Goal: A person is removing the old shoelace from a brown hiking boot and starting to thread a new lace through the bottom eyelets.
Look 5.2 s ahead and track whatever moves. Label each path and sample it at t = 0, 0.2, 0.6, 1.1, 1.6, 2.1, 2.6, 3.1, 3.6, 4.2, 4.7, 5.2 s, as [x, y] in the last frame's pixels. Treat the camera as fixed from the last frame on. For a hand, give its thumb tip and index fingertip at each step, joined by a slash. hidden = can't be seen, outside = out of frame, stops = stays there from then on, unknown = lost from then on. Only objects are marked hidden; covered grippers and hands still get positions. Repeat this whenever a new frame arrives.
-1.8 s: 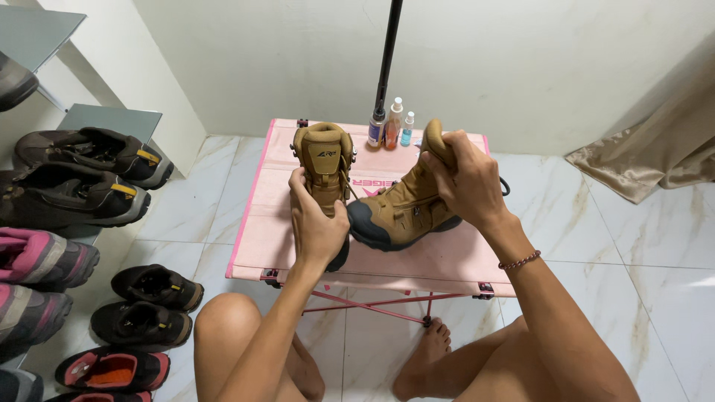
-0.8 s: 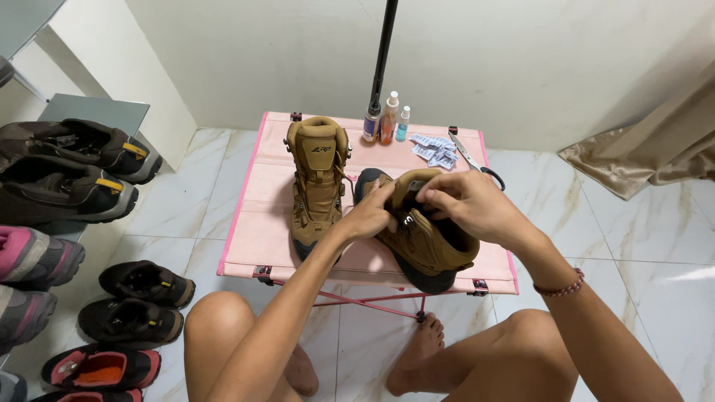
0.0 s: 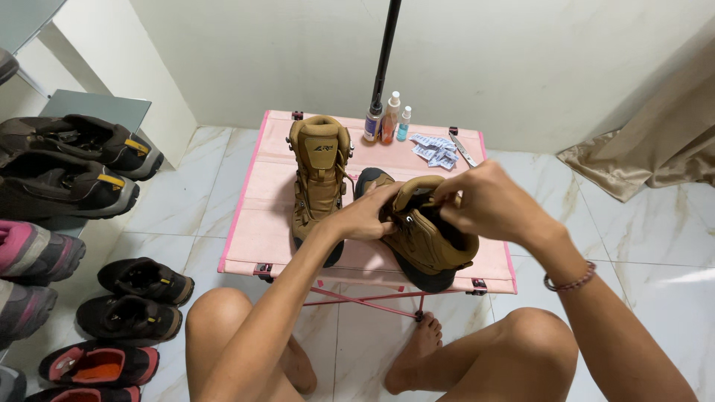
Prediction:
brown hiking boot: [422, 231] [425, 231] [437, 216] [418, 195] [415, 201] [417, 211] stops
brown shoelace: [438, 205] [466, 167] [523, 117] [458, 143] [450, 207] [441, 202] [458, 202] [417, 183] [435, 169] [431, 193] [437, 155] [446, 225]
left hand: [397, 228]/[415, 183] [396, 230]/[415, 188] [424, 231]/[415, 195] [429, 202]/[395, 190] [430, 211]/[391, 189] [404, 142]/[411, 160] [372, 154]/[403, 124] [387, 151]/[395, 159] [295, 134]/[308, 140] [328, 126]/[344, 135] [318, 97]/[333, 103] [354, 108]/[369, 113]
right hand: [445, 208]/[440, 207] [501, 134]/[498, 130] [601, 16]/[602, 39] [492, 95]/[475, 78] [446, 146]/[435, 139] [431, 184]/[427, 178] [451, 180]/[444, 186] [423, 200]/[420, 197] [504, 169]/[493, 180] [495, 165]/[492, 162] [465, 139]/[465, 152] [453, 208]/[461, 207]

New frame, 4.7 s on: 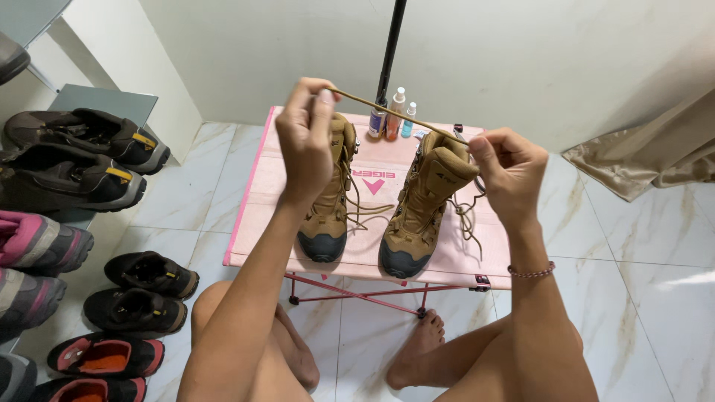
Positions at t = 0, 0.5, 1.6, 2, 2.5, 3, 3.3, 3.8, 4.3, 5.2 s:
brown hiking boot: [421, 207] [421, 207] [421, 207] [422, 207] [416, 173] stops
brown shoelace: [441, 151] [449, 221] [482, 234] [485, 235] [485, 235] [453, 235] [457, 227] [461, 215] [459, 220] [458, 239]
left hand: [323, 93]/[339, 99] [360, 104]/[375, 109] [420, 190]/[425, 197] [399, 199]/[394, 185] [393, 173]/[390, 160] [414, 182]/[417, 189] [424, 163]/[421, 171] [403, 181]/[402, 191] [433, 147]/[431, 162] [418, 251]/[429, 254]
right hand: [470, 135]/[469, 148] [456, 205]/[465, 204] [412, 208]/[411, 195] [405, 214]/[438, 187] [392, 168]/[418, 161] [425, 181]/[425, 173] [445, 178]/[435, 201] [510, 167]/[499, 192] [461, 183]/[460, 205] [407, 214]/[405, 230]

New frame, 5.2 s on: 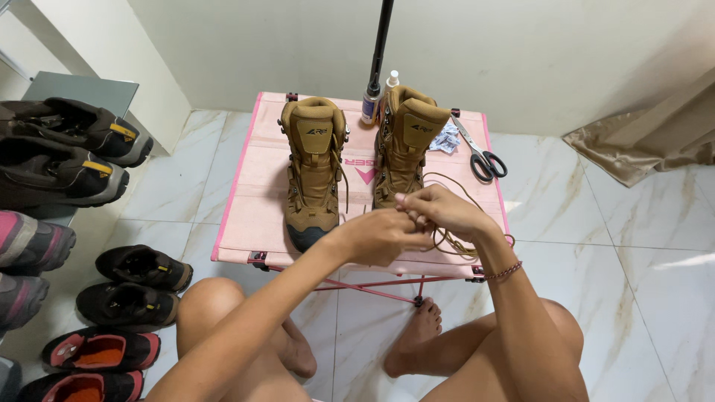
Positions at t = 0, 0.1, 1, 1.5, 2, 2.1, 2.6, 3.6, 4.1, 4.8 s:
brown shoelace: [456, 229] [454, 229] [465, 235] [452, 242] [475, 234] stops
left hand: [414, 242]/[425, 244] [406, 217]/[431, 213] [407, 234]/[412, 236] [384, 246]/[396, 250] [386, 196]/[389, 184] [387, 193]/[388, 183] [386, 196]/[389, 184] [380, 191]/[388, 185] [376, 193]/[386, 186] [382, 189]/[387, 184]
right hand: [403, 202]/[401, 219] [407, 195]/[408, 219] [394, 186]/[385, 201] [416, 167]/[410, 165] [409, 180]/[403, 195] [408, 195]/[403, 199] [397, 203]/[402, 202] [394, 204]/[396, 204] [392, 202]/[394, 202] [387, 207]/[391, 200]

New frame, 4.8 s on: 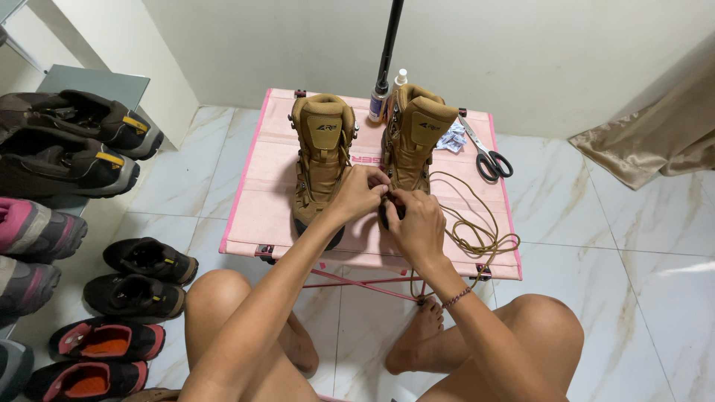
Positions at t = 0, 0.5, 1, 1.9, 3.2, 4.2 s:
left hand: [385, 187]/[390, 181] [384, 181]/[389, 178] [387, 182]/[389, 194] [389, 186]/[386, 192] [384, 184]/[366, 171] [393, 175]/[380, 169]
right hand: [390, 204]/[395, 198] [394, 194]/[399, 195] [390, 198]/[396, 195] [390, 203]/[397, 195] [388, 204]/[397, 194] [410, 201]/[406, 187]

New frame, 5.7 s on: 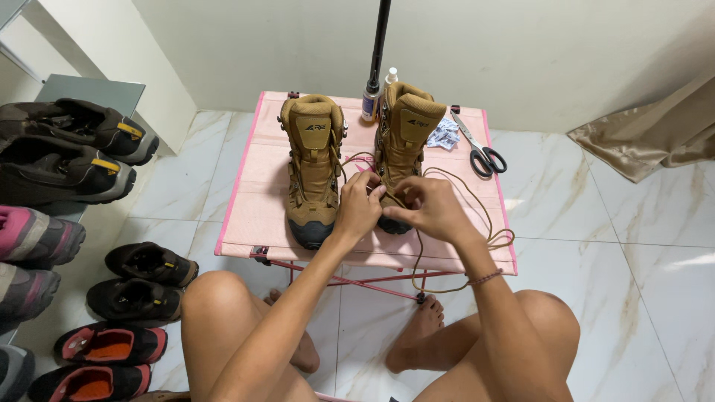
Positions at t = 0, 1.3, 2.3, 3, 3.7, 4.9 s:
left hand: [384, 188]/[379, 183] [380, 182]/[385, 189] [372, 180]/[369, 183] [373, 149]/[374, 144] [366, 136]/[369, 127] [372, 170]/[377, 177]
right hand: [387, 212]/[395, 194] [382, 211]/[395, 192] [385, 219]/[398, 195] [385, 221]/[398, 192] [406, 191]/[423, 164] [399, 184]/[420, 162]

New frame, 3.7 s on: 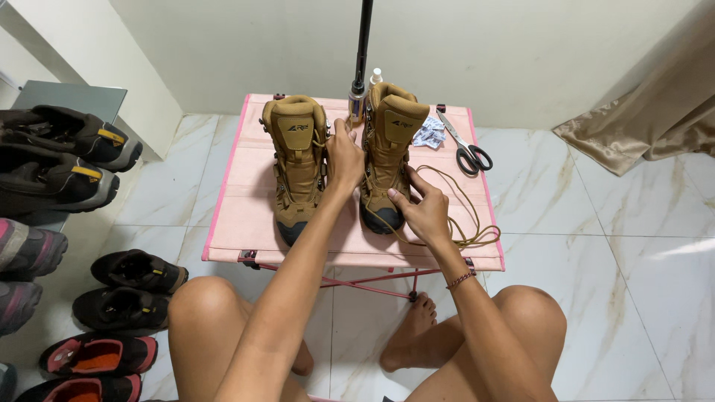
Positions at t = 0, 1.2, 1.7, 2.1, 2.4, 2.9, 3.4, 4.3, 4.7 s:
left hand: [350, 136]/[353, 128] [356, 170]/[362, 178] [350, 150]/[352, 156] [355, 169]/[358, 180] [362, 177]/[366, 186] [359, 173]/[361, 180] [360, 172]/[365, 184] [361, 181]/[365, 194] [351, 164]/[351, 166]

